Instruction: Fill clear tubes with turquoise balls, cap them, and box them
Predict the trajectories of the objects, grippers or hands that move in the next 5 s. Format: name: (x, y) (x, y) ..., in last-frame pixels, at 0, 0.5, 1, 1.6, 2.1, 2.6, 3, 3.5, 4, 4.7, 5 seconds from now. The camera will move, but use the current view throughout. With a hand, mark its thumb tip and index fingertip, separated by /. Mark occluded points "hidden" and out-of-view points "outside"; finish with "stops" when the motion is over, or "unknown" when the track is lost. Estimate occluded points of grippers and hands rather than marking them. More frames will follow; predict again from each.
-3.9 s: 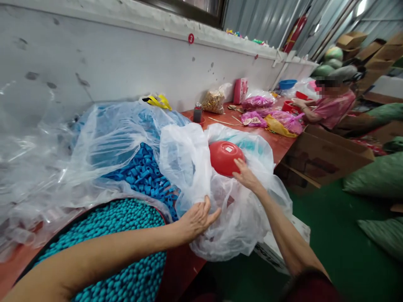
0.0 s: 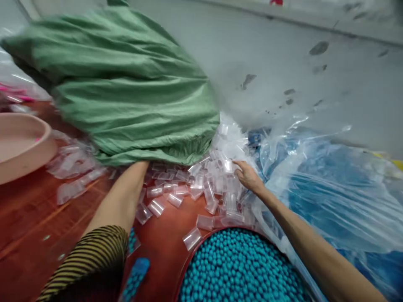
bunch of filled capped tubes: (134, 268) (134, 268) (134, 268) (134, 268) (110, 280) hidden hidden hidden hidden hidden hidden
bunch of empty clear tubes: hidden hidden (213, 168) (218, 189) (216, 200) stops
clear plastic tube: hidden hidden hidden hidden hidden hidden hidden (233, 216) outside outside outside
right hand: (237, 169)/(230, 162) (236, 155)/(234, 152) (238, 173)/(235, 172) (258, 202)/(250, 193) (135, 279)/(137, 257) outside (233, 213)/(237, 194) (235, 225)/(233, 214) outside outside outside

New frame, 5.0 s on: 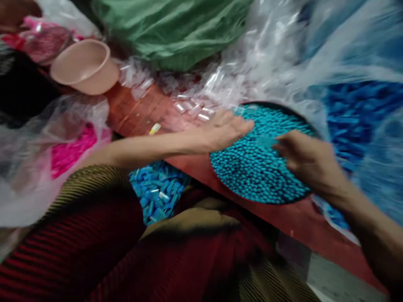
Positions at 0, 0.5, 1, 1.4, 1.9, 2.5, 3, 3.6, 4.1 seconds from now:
clear plastic tube: (269, 143) (249, 144) (238, 143) (237, 139) (251, 133) (233, 134) (248, 134) (243, 142) (251, 145)
left hand: (233, 130)/(233, 128) (239, 154)/(247, 151) (233, 154)/(240, 150) (237, 149)/(240, 139) (257, 143)/(255, 131) (228, 145)/(239, 132) (245, 144)/(252, 127) (238, 148)/(246, 136) (245, 151)/(250, 141)
right hand: (276, 148)/(272, 149) (249, 148)/(240, 141) (244, 109)/(246, 106) (258, 111)/(258, 106) (257, 125)/(260, 122) (243, 99)/(239, 94) (268, 119)/(266, 118) (273, 129)/(265, 125) (283, 117)/(268, 126)

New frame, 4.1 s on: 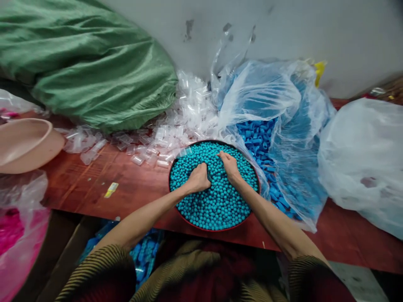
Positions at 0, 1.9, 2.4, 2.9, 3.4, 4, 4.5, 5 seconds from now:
handful of blue caps: hidden hidden (244, 151) (244, 158) (232, 158) stops
blue tube cap: hidden hidden hidden hidden (236, 160) (219, 170) (210, 173) (210, 179)
left hand: (206, 182)/(207, 172) (211, 181)/(206, 162) (210, 182)/(208, 160) (208, 182)/(207, 169) (211, 183)/(211, 178) (207, 179)/(207, 176) (209, 179)/(209, 169) (210, 183)/(211, 173)

